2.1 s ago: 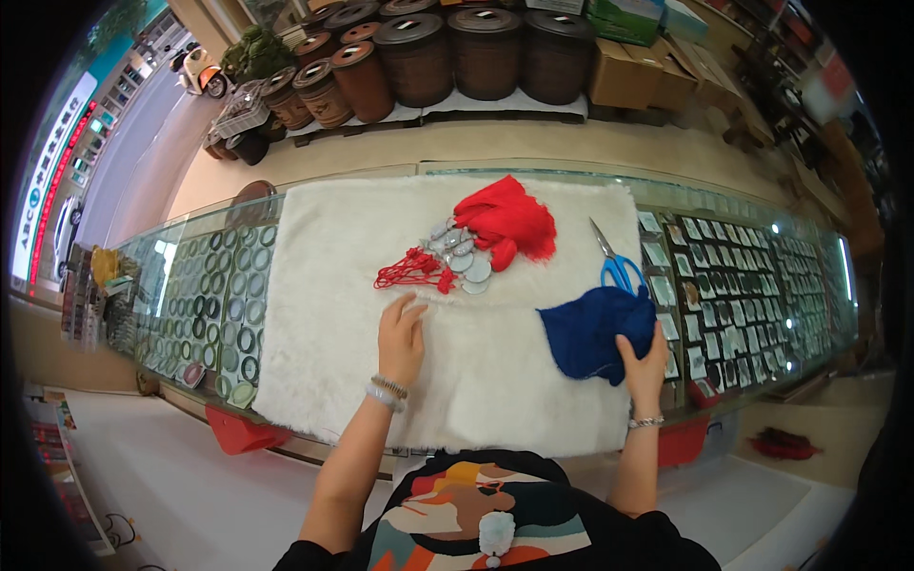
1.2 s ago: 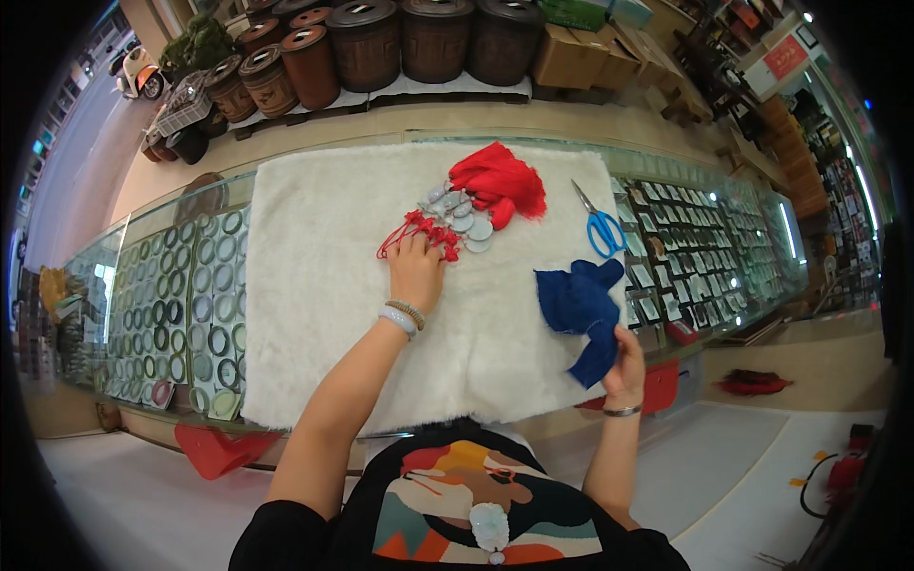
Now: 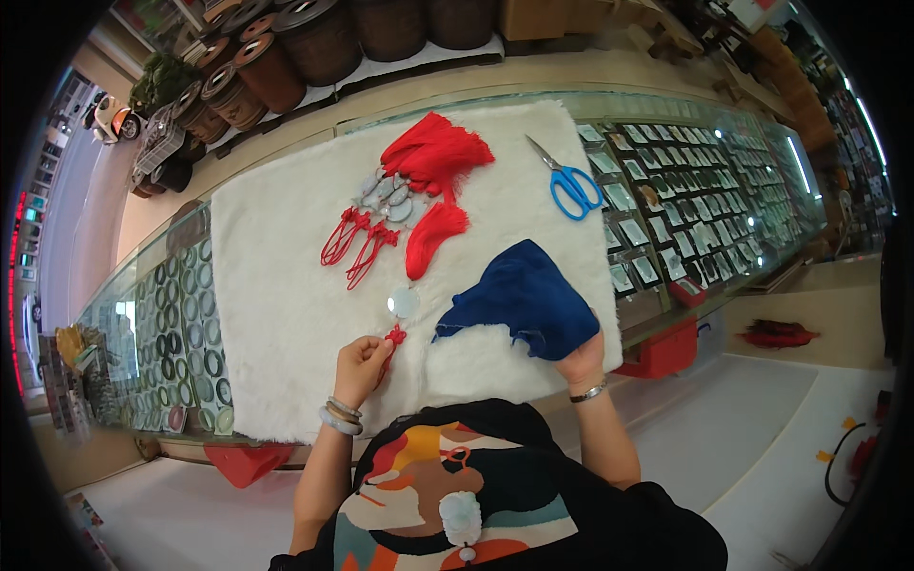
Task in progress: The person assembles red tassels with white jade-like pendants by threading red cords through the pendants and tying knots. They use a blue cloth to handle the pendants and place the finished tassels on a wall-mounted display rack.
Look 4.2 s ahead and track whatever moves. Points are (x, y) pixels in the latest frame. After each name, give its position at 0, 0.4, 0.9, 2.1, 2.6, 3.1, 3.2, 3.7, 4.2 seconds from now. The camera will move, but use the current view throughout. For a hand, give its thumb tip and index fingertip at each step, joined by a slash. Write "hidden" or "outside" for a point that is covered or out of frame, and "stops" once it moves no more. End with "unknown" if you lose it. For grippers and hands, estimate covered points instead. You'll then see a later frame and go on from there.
dark blue cloth: (526, 301) (506, 338) (562, 311) (499, 316) (522, 322) (492, 336) (490, 336) (477, 335) (486, 338)
round jade pendant with red tassel: (404, 301) (402, 301) (402, 301) (402, 301) (403, 303) (407, 302) (405, 306) (421, 312) (430, 316)
left hand: (392, 344)/(385, 345) (455, 351)/(474, 318) (446, 338)/(469, 302) (568, 378)/(576, 325) (407, 343)/(390, 338) (392, 340)/(396, 339) (394, 345)/(403, 340) (428, 351)/(431, 339) (422, 351)/(431, 335)
right hand: (579, 306)/(555, 296) (547, 320)/(501, 306) (589, 293)/(573, 263) (533, 318)/(524, 293) (501, 334)/(497, 299) (458, 341)/(452, 335) (446, 346)/(449, 349) (423, 357)/(427, 357) (444, 372)/(446, 368)

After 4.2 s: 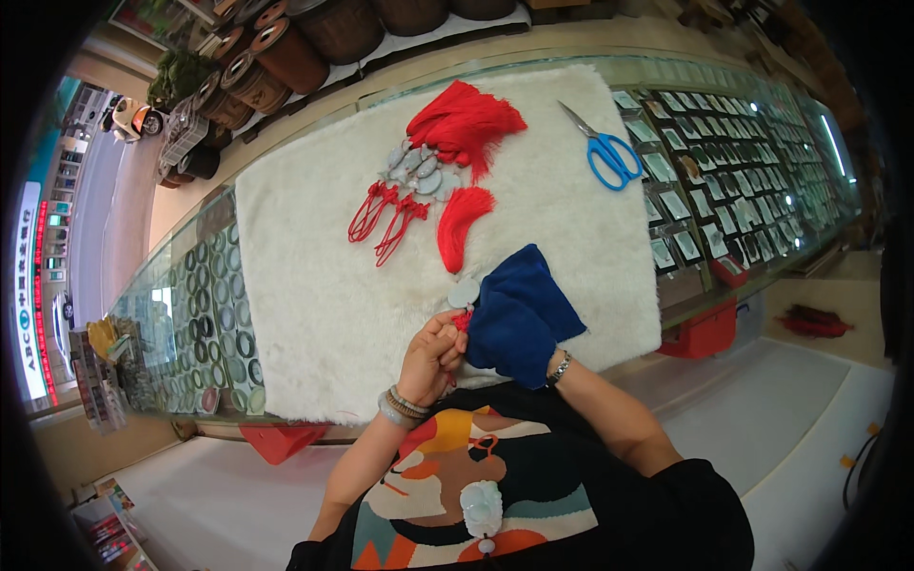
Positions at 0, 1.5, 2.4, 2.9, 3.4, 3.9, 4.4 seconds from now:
dark blue cloth: (521, 315) (512, 309) (515, 311) (515, 312) (491, 296) (495, 296) (511, 303)
round jade pendant with red tassel: (463, 293) (456, 289) (456, 289) (455, 289) (448, 292) (446, 291) (439, 288)
left hand: (454, 329)/(463, 312) (456, 336)/(442, 283) (456, 326)/(439, 282) (436, 315)/(449, 326) (446, 315)/(450, 331) (435, 309)/(443, 317) (424, 298)/(434, 314)
right hand: (477, 350)/(480, 346) (458, 333)/(466, 339) (465, 339)/(469, 338) (469, 341)/(476, 332) (453, 322)/(453, 317) (464, 311)/(460, 299) (473, 330)/(485, 302)

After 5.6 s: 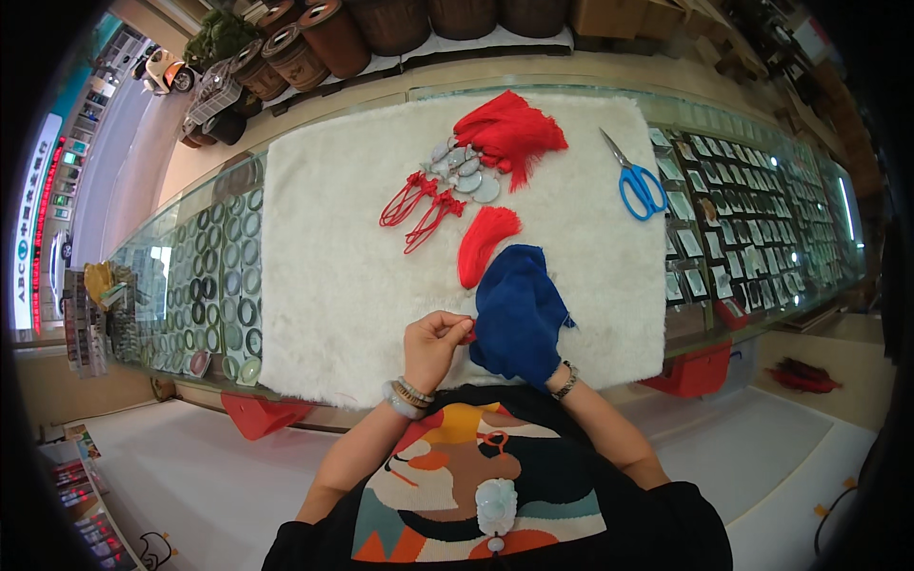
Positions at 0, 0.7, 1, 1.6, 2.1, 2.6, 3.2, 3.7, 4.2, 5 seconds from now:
dark blue cloth: (518, 314) (517, 316) (521, 318) (520, 312) (528, 320) (521, 313) (530, 317) (530, 319) (522, 318) (556, 339)
left hand: (468, 321)/(470, 317) (461, 314)/(468, 318) (477, 325)/(484, 330) (482, 315)/(486, 323) (448, 304)/(485, 319) (482, 340)/(496, 320) (484, 329)/(495, 311) (486, 330)/(490, 312) (477, 308)/(485, 310) (474, 311)/(484, 310)
right hand: (480, 336)/(484, 327) (476, 342)/(488, 340) (486, 347)/(485, 344) (480, 342)/(491, 340) (494, 345)/(501, 333) (484, 345)/(487, 339) (498, 329)/(509, 320) (494, 331)/(500, 314) (487, 334)/(484, 330) (531, 359)/(532, 309)

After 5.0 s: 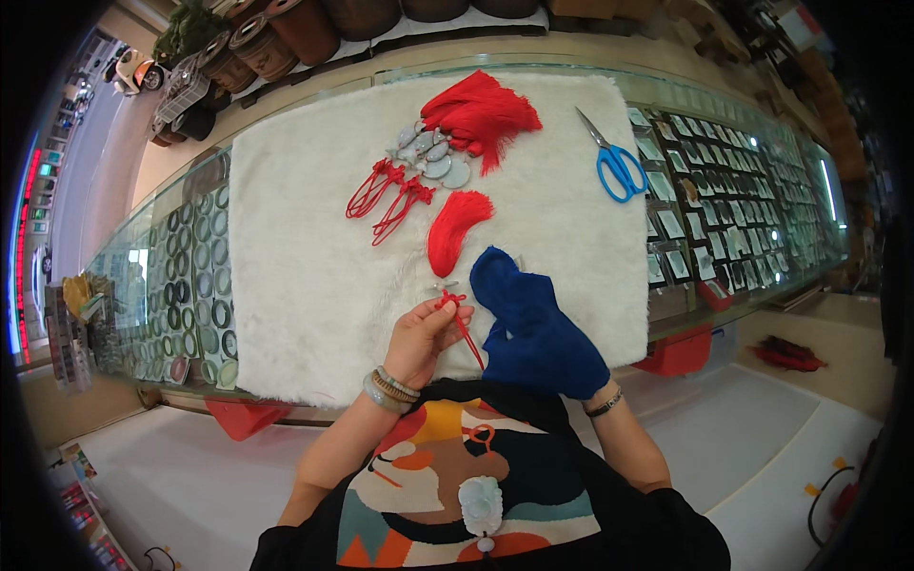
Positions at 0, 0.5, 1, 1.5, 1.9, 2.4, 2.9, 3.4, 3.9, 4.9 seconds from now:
dark blue cloth: (534, 328) (493, 315) (495, 318) (487, 314) (489, 312) (476, 309) (484, 312) (483, 311) (486, 309) (469, 314)
round jade pendant with red tassel: (446, 285) (453, 294) (454, 300) (462, 298) (455, 305) (446, 299) (443, 304) (445, 307) (438, 311) (435, 333)
left hand: (448, 302)/(458, 301) (451, 329)/(453, 310) (450, 345)/(449, 325) (459, 362)/(452, 352) (448, 348)/(445, 341) (460, 360)/(455, 351) (437, 338)/(434, 309) (437, 336)/(439, 318) (425, 328)/(419, 321) (436, 348)/(439, 351)
right hand: (509, 350)/(509, 298) (448, 338)/(458, 338) (460, 335)/(465, 326) (447, 335)/(452, 331) (451, 330)/(462, 311) (444, 317)/(447, 307) (445, 334)/(465, 320) (448, 328)/(456, 303) (453, 327)/(456, 307) (428, 349)/(433, 347)

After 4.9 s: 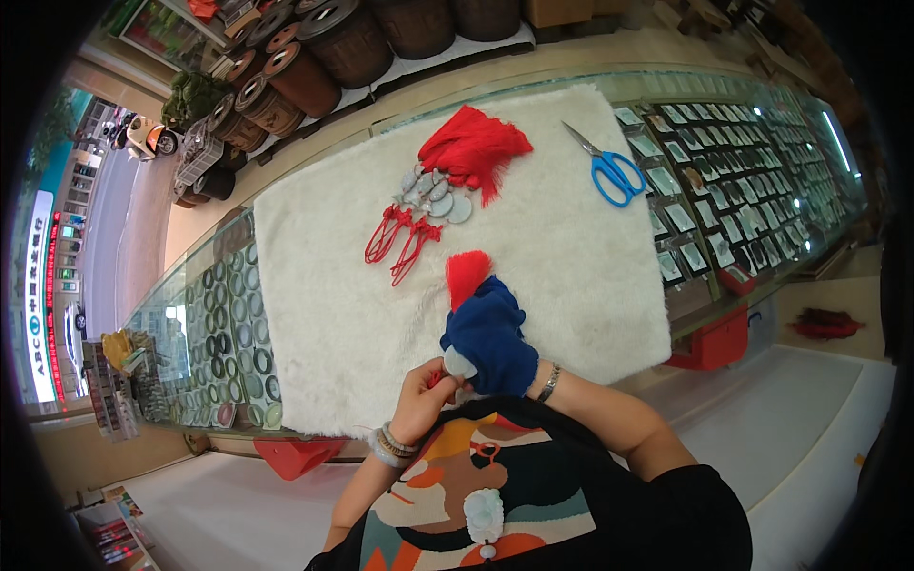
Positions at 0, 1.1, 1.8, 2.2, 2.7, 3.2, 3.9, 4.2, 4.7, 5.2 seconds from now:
dark blue cloth: (490, 338) (511, 306) (475, 374) (515, 360) (441, 318) (508, 341) (618, 311) (655, 292) (653, 290) (655, 301)
round jade pendant with red tassel: (458, 360) (439, 404) (386, 383) (329, 410) (324, 392) (207, 357) (311, 275) (309, 284) stops
left hand: (460, 374)/(464, 376) (450, 407)/(448, 408) (400, 375)/(394, 388) (332, 401)/(337, 412) (345, 368)/(326, 386) (195, 328)/(213, 348) (316, 273)/(320, 279) (320, 330)/(311, 315) (324, 310)/(317, 308) (389, 201)/(385, 208)
right hand: (455, 376)/(459, 373) (513, 244)/(496, 267) (416, 401)/(413, 379) (460, 382)/(454, 371) (395, 381)/(361, 336) (452, 384)/(434, 356) (606, 289)/(588, 269) (648, 278)/(628, 258) (655, 279)/(628, 256) (667, 281)/(634, 256)

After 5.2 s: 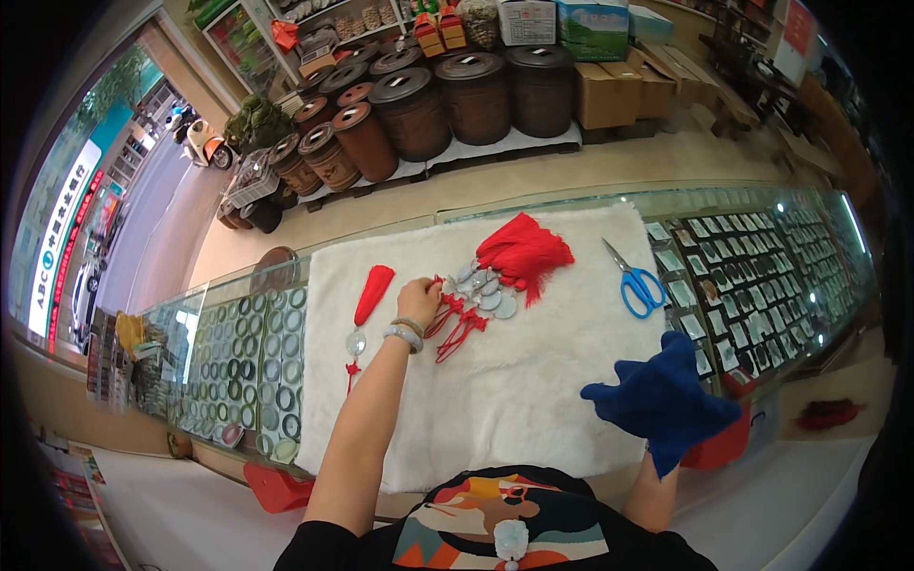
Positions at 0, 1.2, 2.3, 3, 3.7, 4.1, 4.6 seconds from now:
dark blue cloth: (661, 400) (594, 374) (589, 385) (589, 385) (589, 378) (600, 372) (601, 414)
left hand: (442, 285)/(436, 289) (474, 418)/(472, 404) (474, 413)/(478, 415) (467, 404)/(474, 411) (508, 407)/(499, 396) (567, 403)/(561, 393) (499, 394)/(490, 388)
right hand: (672, 382)/(647, 361) (543, 406)/(548, 392) (486, 421)/(488, 424) (483, 420)/(482, 425) (561, 401)/(562, 395) (573, 408)/(574, 403) (567, 396)/(586, 398)

